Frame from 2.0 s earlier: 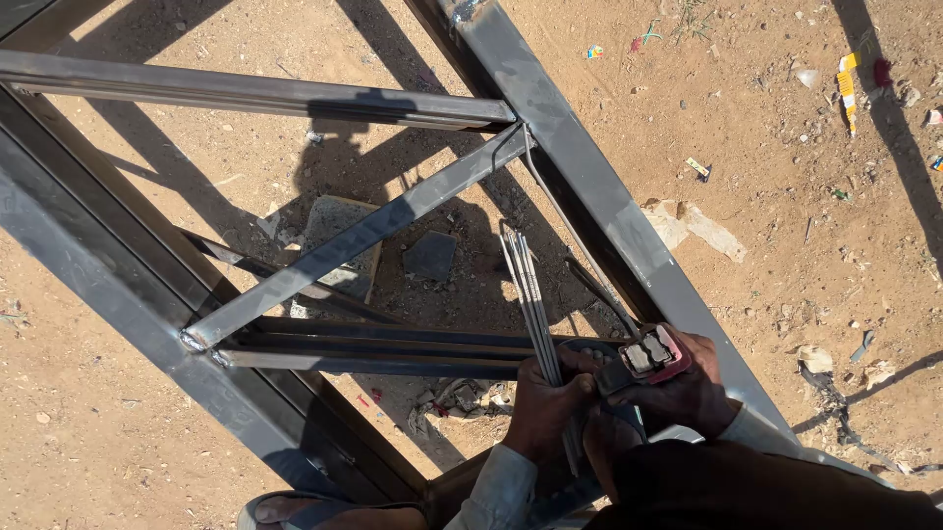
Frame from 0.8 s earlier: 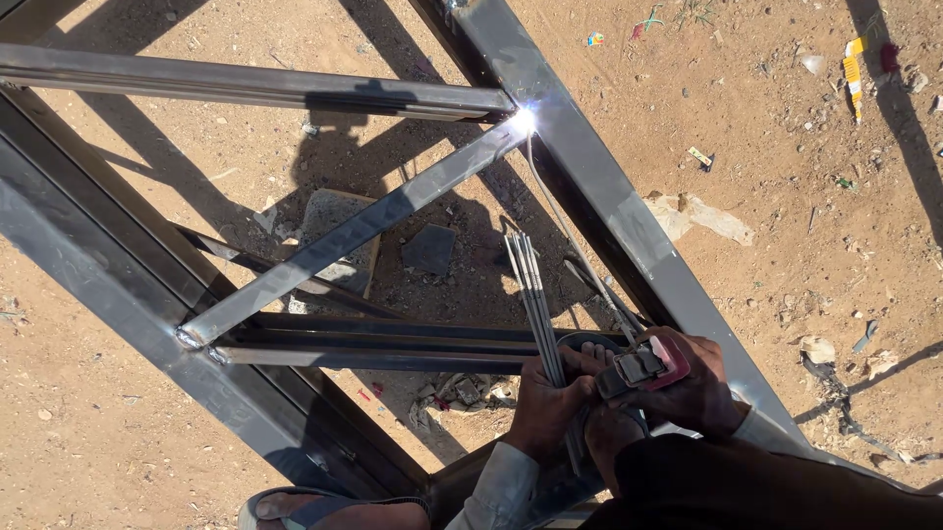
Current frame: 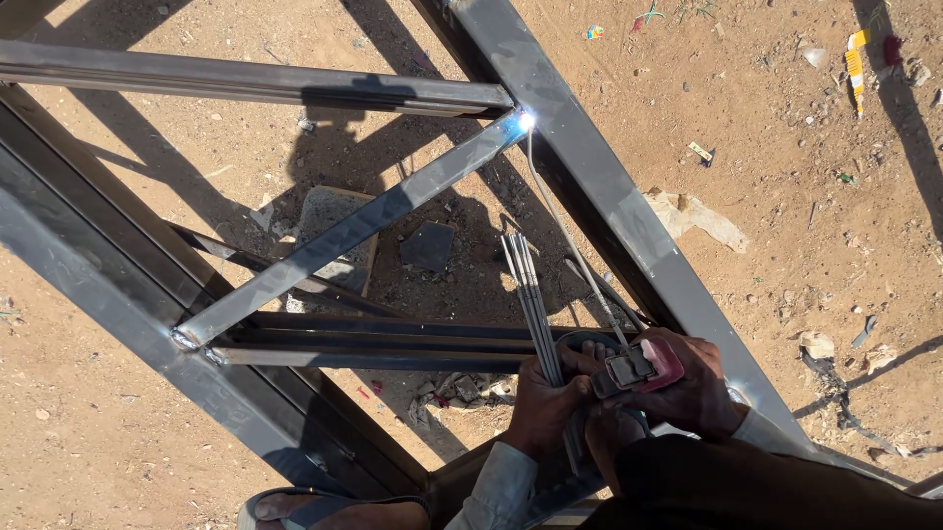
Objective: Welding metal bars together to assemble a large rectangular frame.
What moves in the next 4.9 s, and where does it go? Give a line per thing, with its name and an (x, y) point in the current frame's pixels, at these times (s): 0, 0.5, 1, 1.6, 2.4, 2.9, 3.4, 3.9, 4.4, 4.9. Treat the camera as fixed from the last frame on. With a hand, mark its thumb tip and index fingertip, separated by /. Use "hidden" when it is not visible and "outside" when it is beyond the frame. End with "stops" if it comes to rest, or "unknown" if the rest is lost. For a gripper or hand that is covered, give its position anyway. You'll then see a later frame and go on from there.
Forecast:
red and black electrode holder: (642, 370) (642, 371) (638, 368) (637, 369) (634, 368) (633, 369) (632, 362) (632, 360) (596, 366) (591, 318)
bundle of welding rods: (535, 327) (537, 326) (536, 325) (538, 324) (535, 326) (536, 326) (534, 323) (534, 319) (508, 326) (503, 316)
left hand: (588, 380)/(593, 373) (587, 381)/(594, 374) (585, 376)/(591, 372) (589, 377)/(589, 372) (586, 375)/(588, 372) (588, 374)/(586, 372) (581, 372)/(588, 370) (585, 368)/(589, 365) (569, 362)/(561, 361) (552, 340)/(554, 344)
right hand: (614, 400)/(635, 338) (613, 398)/(633, 341) (614, 400)/(628, 344) (611, 400)/(627, 338) (609, 401)/(621, 338) (612, 401)/(623, 340) (612, 397)/(623, 338) (608, 396)/(622, 334) (585, 395)/(602, 346) (577, 361)/(592, 311)

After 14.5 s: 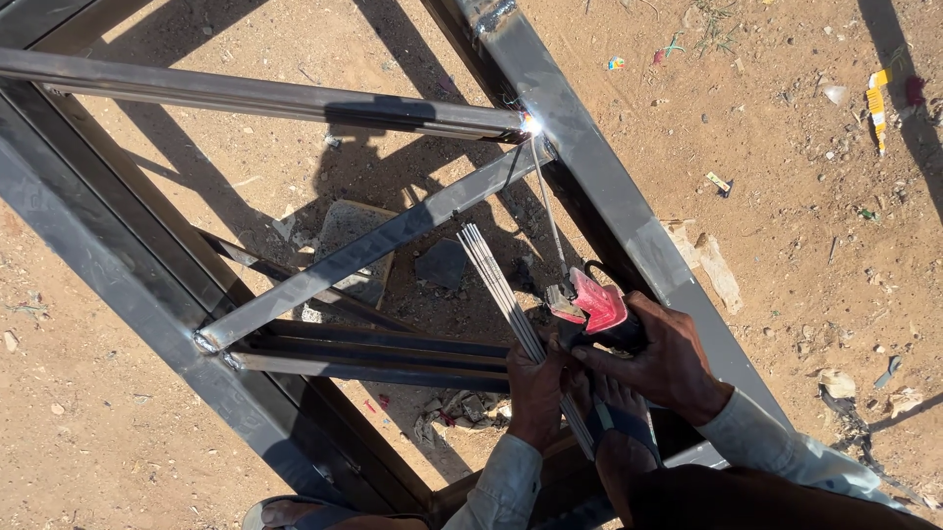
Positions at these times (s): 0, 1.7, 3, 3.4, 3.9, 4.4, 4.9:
red and black electrode holder: (597, 308) (761, 261) hidden hidden outside (768, 140) (486, 239)
bundle of welding rods: (511, 309) hidden outside (179, 487) (178, 489) (177, 491) outside
left hand: (555, 337)/(563, 344) outside (183, 522)/(211, 497) (81, 437)/(122, 422) unknown
right hand: (582, 355)/(604, 321) (829, 273)/(756, 262) unknown

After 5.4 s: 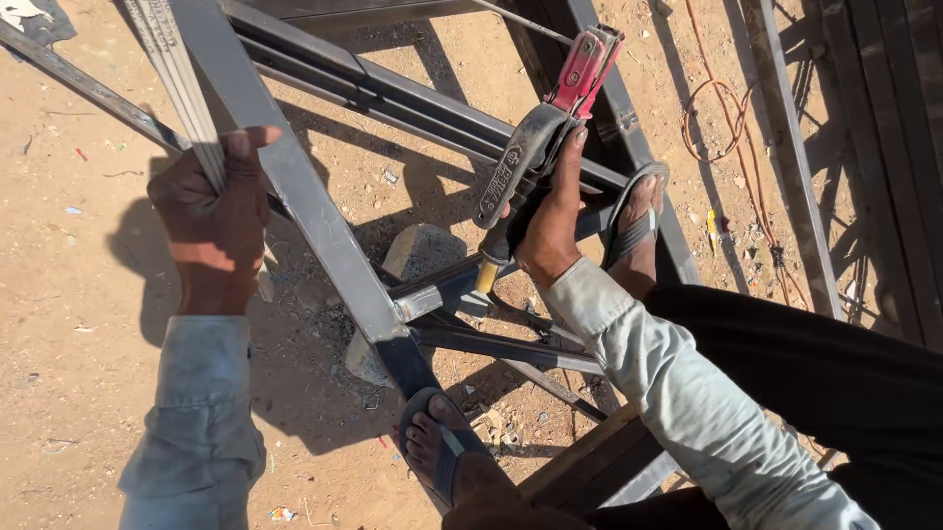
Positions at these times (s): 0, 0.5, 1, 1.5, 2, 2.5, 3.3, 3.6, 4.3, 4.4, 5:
red and black electrode holder: (542, 135) (471, 218) (466, 190) (412, 220) (358, 205) (361, 233) (384, 185) (411, 200) (404, 203) (402, 205) (393, 203)
bundle of welding rods: (184, 96) (193, 116) (359, 294) (171, 257) outside outside (392, 259) (409, 263) (388, 241) stops
left hand: (245, 135)/(272, 139) (238, 125)/(246, 119) (387, 362)/(395, 346) (270, 316)/(273, 289) (140, 432)/(156, 397) outside/(232, 513) (346, 309)/(341, 248) (350, 308)/(364, 244) (348, 292)/(350, 244) (345, 295)/(349, 255) (350, 290)/(352, 246)
right hand: (579, 135)/(520, 146) (502, 207)/(463, 201) (496, 185)/(452, 181) (438, 204)/(400, 203) (384, 204)/(348, 217) (393, 247)/(360, 229) (395, 216)/(393, 206) (423, 209)/(400, 229) (421, 203)/(403, 226) (418, 203)/(400, 226) (413, 198)/(389, 226)

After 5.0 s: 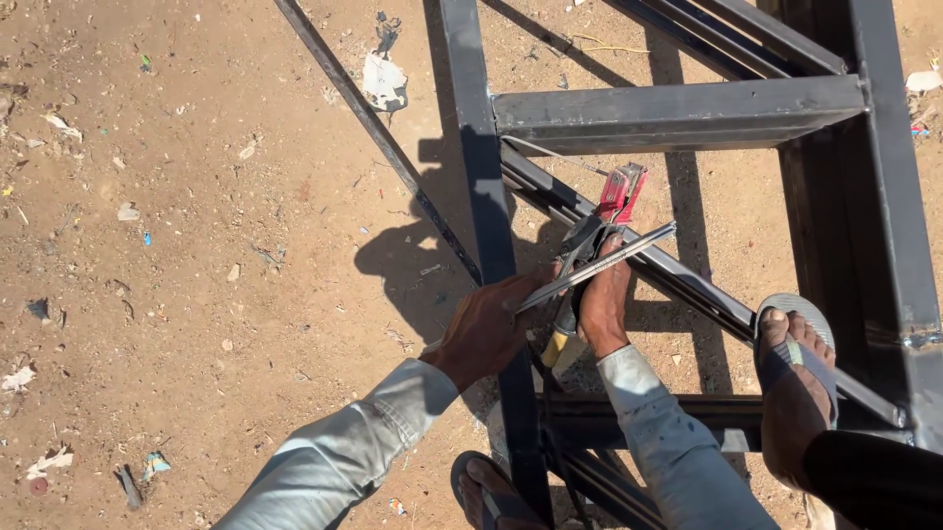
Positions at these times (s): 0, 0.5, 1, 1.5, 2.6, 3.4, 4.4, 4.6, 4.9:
right hand: (621, 235)/(580, 253) (628, 244)/(588, 252) (629, 245)/(584, 255) (625, 245)/(580, 253) (631, 248)/(580, 259) stops

